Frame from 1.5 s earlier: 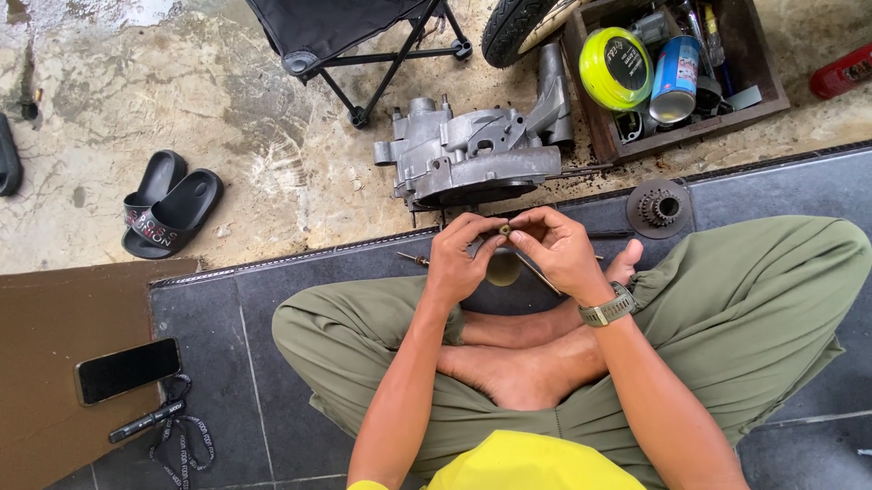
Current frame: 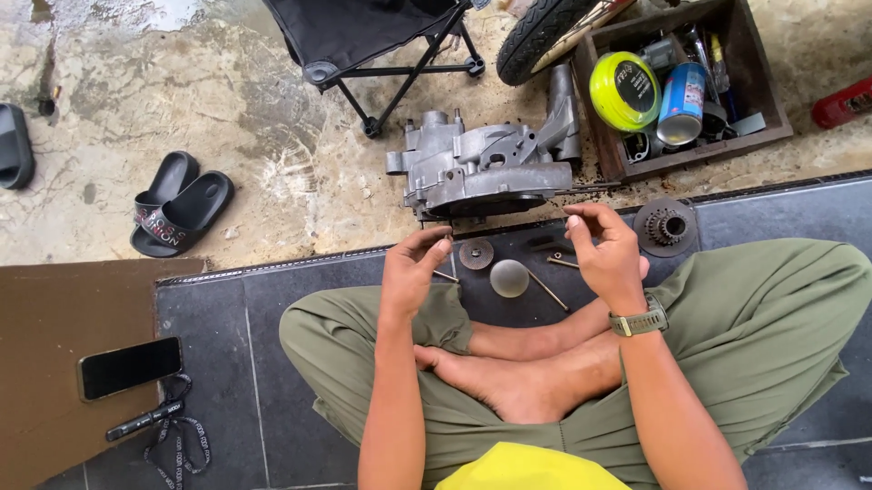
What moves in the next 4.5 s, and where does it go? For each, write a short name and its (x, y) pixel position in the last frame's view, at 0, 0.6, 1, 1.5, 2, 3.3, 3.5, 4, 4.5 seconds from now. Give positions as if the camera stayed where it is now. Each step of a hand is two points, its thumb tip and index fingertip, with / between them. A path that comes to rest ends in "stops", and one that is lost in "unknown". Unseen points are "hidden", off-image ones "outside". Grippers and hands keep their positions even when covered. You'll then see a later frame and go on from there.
small brass nut: (448, 237) (441, 237) (463, 239) (457, 236) hidden hidden hidden (486, 238) (494, 242)
brass-coloured bolt: (564, 263) (564, 263) (564, 263) (564, 263) (559, 259) (562, 245) (573, 244) (512, 251) (519, 244)
left hand: (448, 243)/(446, 229) (435, 234)/(440, 231) (454, 235)/(466, 234) (450, 230)/(463, 228) (457, 236)/(468, 223) (479, 241)/(491, 226) (474, 238)/(487, 225) (479, 235)/(491, 218) (491, 242)/(498, 225)
right hand: (578, 218)/(568, 209) (579, 217)/(568, 208) (577, 238)/(567, 230) (574, 253)/(575, 245) (572, 266)/(573, 255) (562, 254)/(565, 245) (577, 241)/(576, 237) (533, 261)/(525, 256) (538, 254)/(527, 244)

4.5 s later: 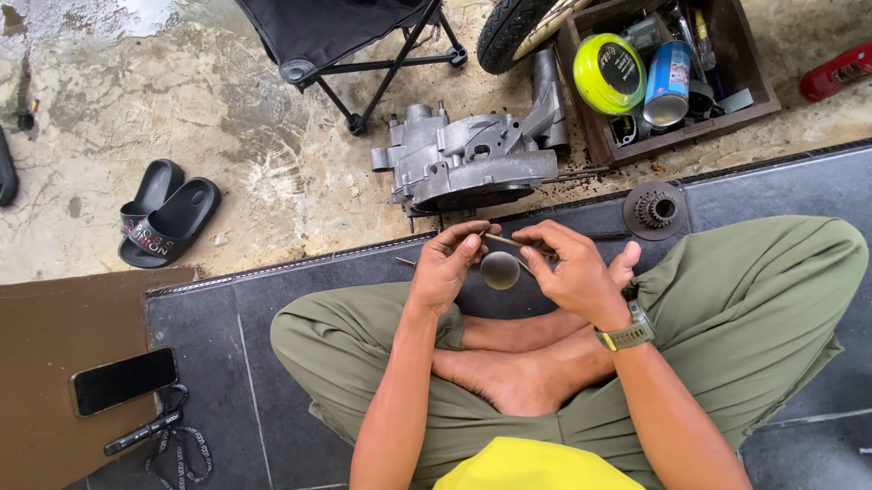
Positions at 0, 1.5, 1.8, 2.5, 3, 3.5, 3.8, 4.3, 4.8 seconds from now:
small brass nut: (481, 237) hidden hidden hidden (505, 247) (500, 243) (496, 241) (491, 237) (487, 235)
brass-coloured bolt: (503, 240) (534, 245) (499, 269) (497, 264) (514, 251) (512, 253) (508, 256) (495, 263) (506, 243)
left hand: (478, 237)/(484, 220) (439, 228)/(449, 219) (478, 233)/(489, 226) (491, 237)/(505, 230) (497, 242)/(505, 237) (501, 244)/(504, 239) (499, 242)/(505, 237) (486, 237)/(492, 236) (485, 236)/(488, 230)
right hand: (525, 248)/(513, 238) (530, 249)/(529, 231) (498, 268)/(493, 255) (492, 271)/(486, 255) (504, 252)/(502, 241) (506, 250)/(505, 241) (509, 250)/(504, 243) (491, 268)/(490, 247) (509, 246)/(508, 240)

